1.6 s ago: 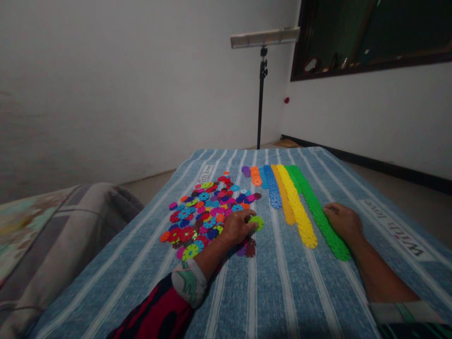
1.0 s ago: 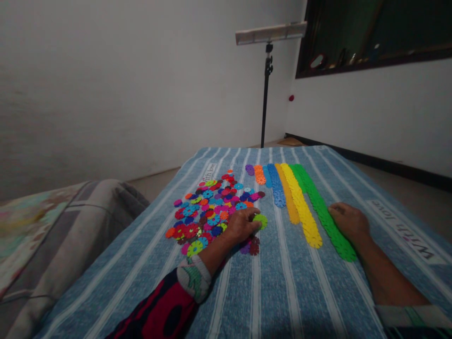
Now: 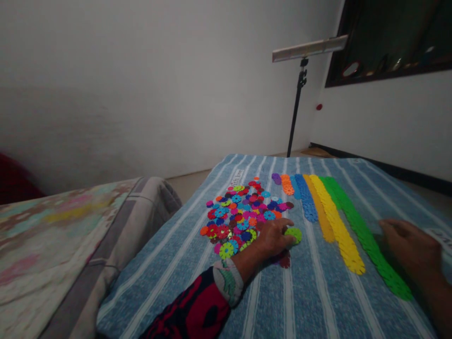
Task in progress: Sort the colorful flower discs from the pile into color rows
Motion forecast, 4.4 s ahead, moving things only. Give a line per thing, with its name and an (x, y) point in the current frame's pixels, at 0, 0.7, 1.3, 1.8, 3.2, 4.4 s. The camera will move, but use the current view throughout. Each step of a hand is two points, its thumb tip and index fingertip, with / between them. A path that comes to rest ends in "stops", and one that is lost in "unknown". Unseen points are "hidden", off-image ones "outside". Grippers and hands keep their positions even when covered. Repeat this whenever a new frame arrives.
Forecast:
lime green flower disc: (293, 235) (305, 240) (400, 280) (403, 280) (398, 281) hidden
left hand: (294, 241)/(293, 226) (305, 247)/(306, 227) (292, 241)/(293, 236) unknown
right hand: (382, 224)/(379, 226) (306, 245)/(299, 241) (399, 280)/(390, 278) (410, 284)/(394, 271) (389, 285)/(399, 259) unknown

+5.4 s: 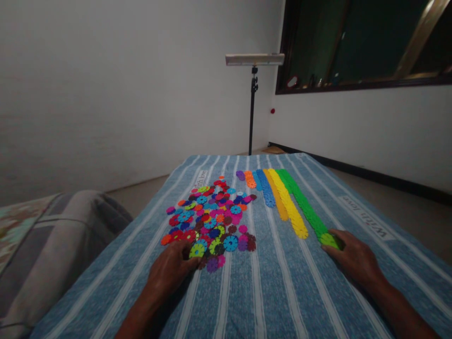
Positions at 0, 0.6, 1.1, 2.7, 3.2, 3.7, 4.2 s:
lime green flower disc: (198, 249) (200, 249) (200, 249) hidden (206, 251) (225, 255) (224, 256)

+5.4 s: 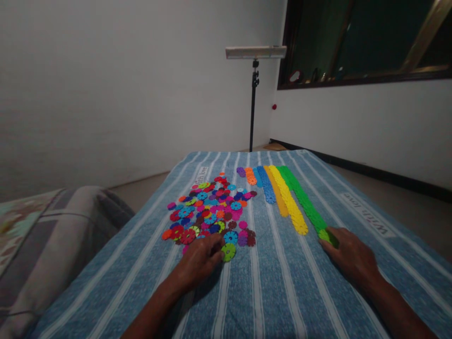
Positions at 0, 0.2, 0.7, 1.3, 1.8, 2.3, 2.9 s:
lime green flower disc: (228, 251) (228, 253) (236, 255) (270, 249) (269, 243) (309, 224) (324, 217)
left hand: (220, 255)/(219, 257) (219, 257)/(220, 257) (228, 257)/(227, 260) (228, 239)/(233, 239) (195, 232)/(201, 230) (194, 230)/(196, 231) (194, 227)/(195, 229)
right hand: (322, 238)/(324, 233) (322, 239)/(326, 234) (312, 245)/(312, 237) (272, 250)/(268, 250) (274, 243)/(269, 249) (312, 223)/(307, 226) (328, 215)/(324, 217)

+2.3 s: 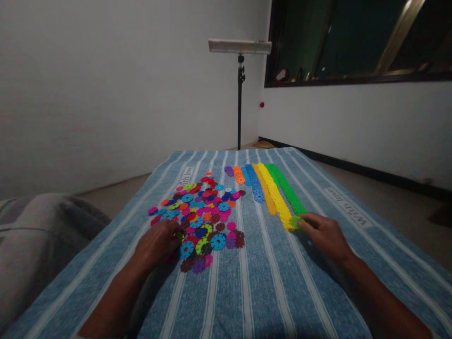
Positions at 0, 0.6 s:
lime green flower disc: (297, 222) (311, 214)
right hand: (299, 222)/(295, 224) (314, 212)/(310, 214)

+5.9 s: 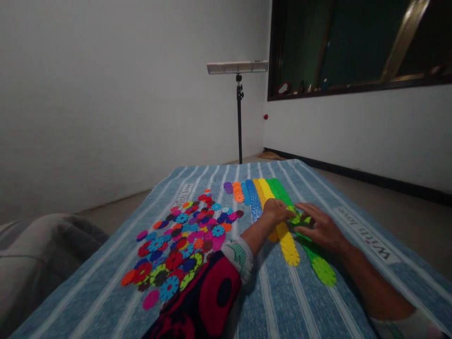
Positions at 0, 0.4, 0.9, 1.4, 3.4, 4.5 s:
lime green flower disc: (293, 216) (302, 218) (307, 218) (307, 218) (308, 220) (305, 219)
left hand: (295, 216)/(288, 214) (303, 218)/(296, 219) (252, 221)/(247, 224) (196, 234)/(190, 240) (197, 211)/(197, 209) (186, 218)/(183, 218)
right hand: (297, 227)/(293, 208) (302, 222)/(299, 212) (305, 219)/(305, 211) (308, 222)/(305, 214) (311, 223)/(310, 223) (308, 221)/(305, 221)

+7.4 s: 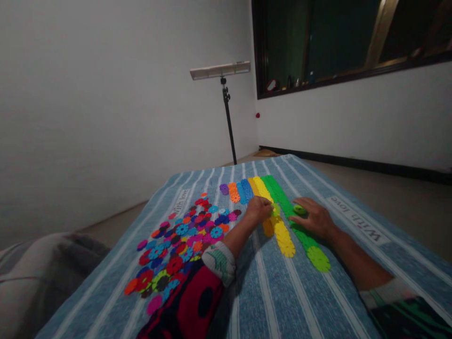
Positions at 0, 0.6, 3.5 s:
lime green flower disc: (275, 210) (304, 205) (305, 212)
left hand: (270, 209)/(273, 214) (274, 208)/(277, 211) (224, 225)/(221, 224)
right hand: (291, 216)/(291, 203) (300, 209)/(301, 200) (308, 212)/(308, 209)

